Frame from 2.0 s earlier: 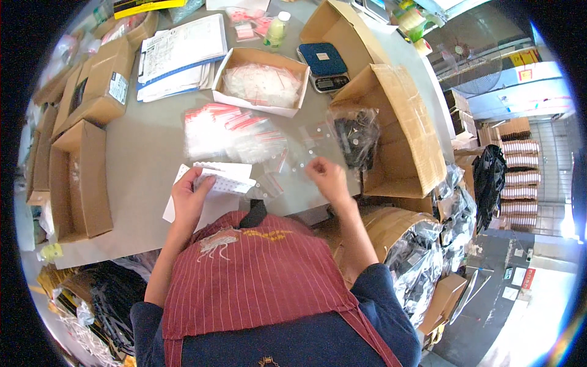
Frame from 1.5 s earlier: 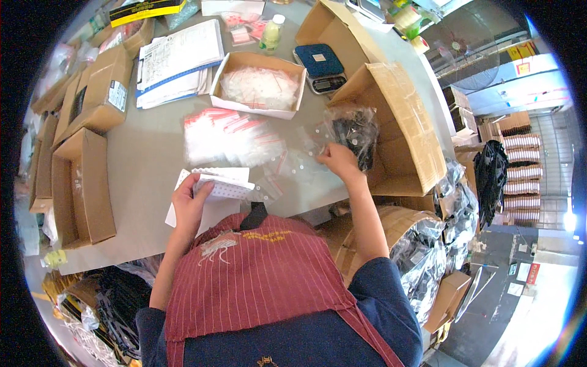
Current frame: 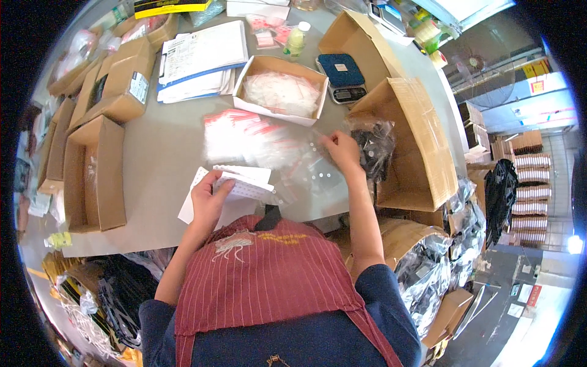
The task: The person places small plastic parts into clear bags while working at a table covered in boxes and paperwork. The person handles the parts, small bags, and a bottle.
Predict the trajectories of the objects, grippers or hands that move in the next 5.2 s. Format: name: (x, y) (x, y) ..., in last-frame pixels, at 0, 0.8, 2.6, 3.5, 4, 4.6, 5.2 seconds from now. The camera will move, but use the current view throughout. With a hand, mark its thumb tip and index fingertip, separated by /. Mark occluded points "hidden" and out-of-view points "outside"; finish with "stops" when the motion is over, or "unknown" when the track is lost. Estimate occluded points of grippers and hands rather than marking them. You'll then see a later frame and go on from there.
bunch of white sticker sheets: (244, 183) (247, 186) (242, 181) (242, 184) (223, 187) stops
left hand: (231, 182)/(229, 177) (242, 189)/(240, 183) (232, 175)/(230, 172) (227, 170)/(223, 174) (204, 167)/(206, 172) (209, 167)/(210, 169) (208, 168)/(209, 165)
right hand: (320, 145)/(331, 143) (260, 180)/(258, 174) (264, 185)/(267, 175) (274, 188)/(270, 183) (336, 174)/(338, 170) (329, 167)/(328, 169) (331, 151)/(334, 154)

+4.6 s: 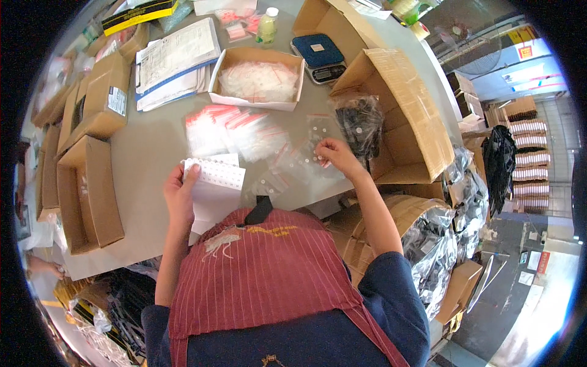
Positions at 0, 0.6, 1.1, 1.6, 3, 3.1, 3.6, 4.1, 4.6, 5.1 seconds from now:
bunch of white sticker sheets: (216, 183) (214, 185) (214, 186) (209, 187) (218, 172) (221, 172) (215, 176) (208, 183) (207, 183) (215, 179)
few clear zip bags with stickers: hidden hidden hidden hidden hidden hidden hidden (300, 161) (310, 149) (308, 149)
left hand: (194, 167)/(196, 169) (192, 168)/(194, 165) (193, 170)/(194, 169) (189, 171)/(191, 168) (201, 168)/(202, 166) (205, 167)/(205, 166) (206, 164)/(205, 166) (189, 171)/(192, 172) (187, 172)/(190, 173) (197, 170)/(198, 170)
right hand: (318, 150)/(318, 153) (318, 134)/(323, 136) (333, 161)/(335, 155) (338, 151)/(341, 135) (252, 114)/(250, 99) (234, 147)/(232, 135) (246, 174)/(242, 169) (321, 166)/(321, 162) (320, 161)/(324, 157) (308, 158)/(309, 156)

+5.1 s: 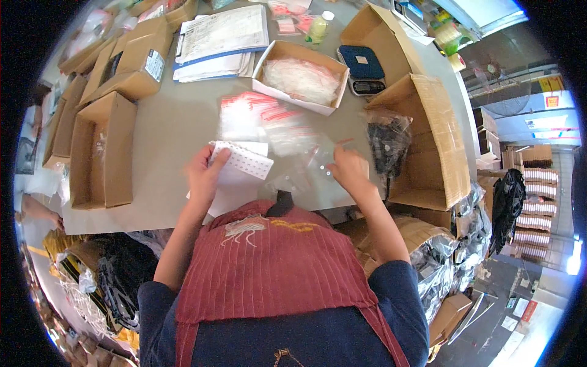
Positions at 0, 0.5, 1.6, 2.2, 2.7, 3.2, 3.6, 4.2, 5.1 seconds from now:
bunch of white sticker sheets: (241, 164) (250, 166) (226, 167) (222, 169) (224, 168) (223, 167) (221, 169) (220, 173) (218, 175)
bunch of small clear zip bags: (303, 170) (303, 170) (303, 170) (285, 178) (307, 179) (320, 157) (321, 157) (328, 86) hidden
few clear zip bags with stickers: (344, 153) (344, 153) (344, 153) (344, 153) (344, 153) (344, 153) (344, 153) (344, 153) (354, 162)
left hand: (226, 151)/(226, 152) (242, 155)/(239, 158) (209, 151)/(210, 154) (203, 151)/(205, 153) (206, 151)/(207, 154) (205, 152)/(206, 153) (202, 152)/(203, 152) (195, 153)/(200, 155) (192, 155)/(196, 153)
right hand: (333, 163)/(335, 161) (264, 158)/(267, 154) (317, 154)/(323, 152) (289, 181)/(293, 174) (310, 186)/(314, 182) (323, 167)/(321, 163) (323, 165)/(323, 162) (345, 96)/(344, 90) (356, 173)/(371, 159)

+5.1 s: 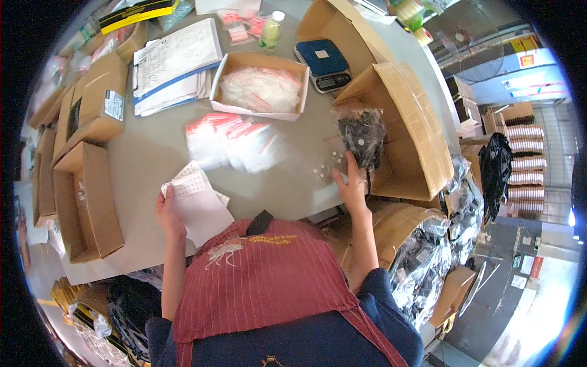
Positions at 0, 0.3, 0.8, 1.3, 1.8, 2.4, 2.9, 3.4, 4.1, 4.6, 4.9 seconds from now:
bunch of white sticker sheets: (199, 202) (197, 199) (199, 196) (203, 195) (222, 187) (132, 217) (199, 204) (217, 197) (225, 201) (220, 198) (205, 204)
single white sticker sheet: hidden hidden hidden hidden (179, 215) (198, 209) (211, 177) hidden hidden hidden hidden
few clear zip bags with stickers: (328, 166) (324, 163) (299, 87) hidden hidden hidden hidden hidden hidden hidden hidden
small clear zip bag: hidden hidden hidden hidden hidden hidden hidden hidden hidden (254, 171) (284, 172)
left hand: (170, 187)/(173, 184) (170, 187)/(174, 185) (173, 188)/(177, 186) (192, 190)/(194, 186) (219, 201)/(218, 192) (107, 226)/(109, 222) (181, 205)/(178, 201) (208, 205)/(206, 199) (212, 205)/(213, 200) (204, 198)/(206, 194) (189, 202)/(191, 198)
right hand: (334, 173)/(347, 155) (323, 175)/(336, 161) (314, 99)/(315, 93) (220, 174)/(212, 167) (237, 183)/(233, 172) (220, 202)/(220, 184) (222, 170)/(217, 163) (226, 175)/(225, 164) (246, 172)/(241, 171) (287, 147)/(290, 144) (301, 159)/(315, 155)

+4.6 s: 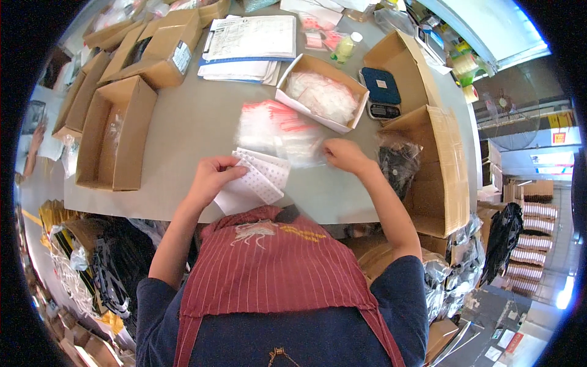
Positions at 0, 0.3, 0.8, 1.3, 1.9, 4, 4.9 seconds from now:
bunch of white sticker sheets: (257, 178) (240, 179) (255, 175) (265, 173) (272, 185) stops
small clear zip bag: (316, 154) (338, 166) (343, 169) stops
left hand: (242, 172)/(244, 170) (226, 171)/(228, 169) (243, 168)/(242, 164) (255, 175)/(251, 170) (264, 188)/(263, 181) (263, 191)/(264, 183) (262, 184)/(264, 180)
right hand: (327, 155)/(330, 154) (336, 171)/(350, 171) (316, 142)/(320, 137) (290, 156)/(293, 152) (272, 168)/(271, 163) (283, 171)/(278, 160) (285, 165)/(283, 159)

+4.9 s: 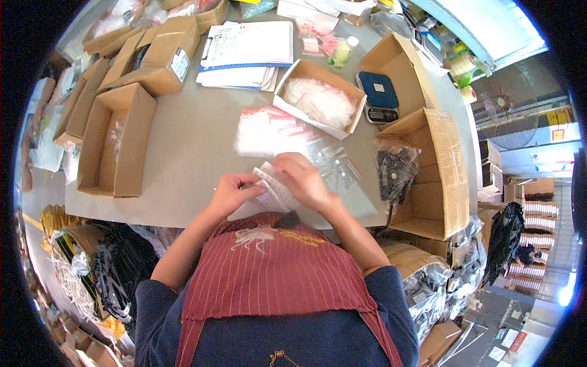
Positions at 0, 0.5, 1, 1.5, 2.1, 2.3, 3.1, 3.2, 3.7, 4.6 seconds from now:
bunch of white sticker sheets: (273, 188) (270, 183) (267, 182) (257, 179) (269, 179) (269, 177) (271, 179) (276, 183) (278, 182) (281, 184)
left hand: (261, 190)/(263, 186) (255, 181)/(256, 177) (252, 180)/(252, 176) (244, 171)/(243, 169) (258, 168)/(258, 165) (258, 168)/(256, 167) (268, 184)/(267, 181) (266, 181)/(266, 178) (268, 176)/(267, 175) (271, 182)/(272, 179)
right hand: (284, 171)/(282, 165) (331, 154)/(330, 152) (317, 152)/(316, 149) (355, 158)/(364, 147) (339, 193)/(341, 181) (321, 187)/(324, 177) (284, 176)/(281, 170) (298, 173)/(296, 167) (344, 185)/(352, 184) (291, 165)/(294, 160)

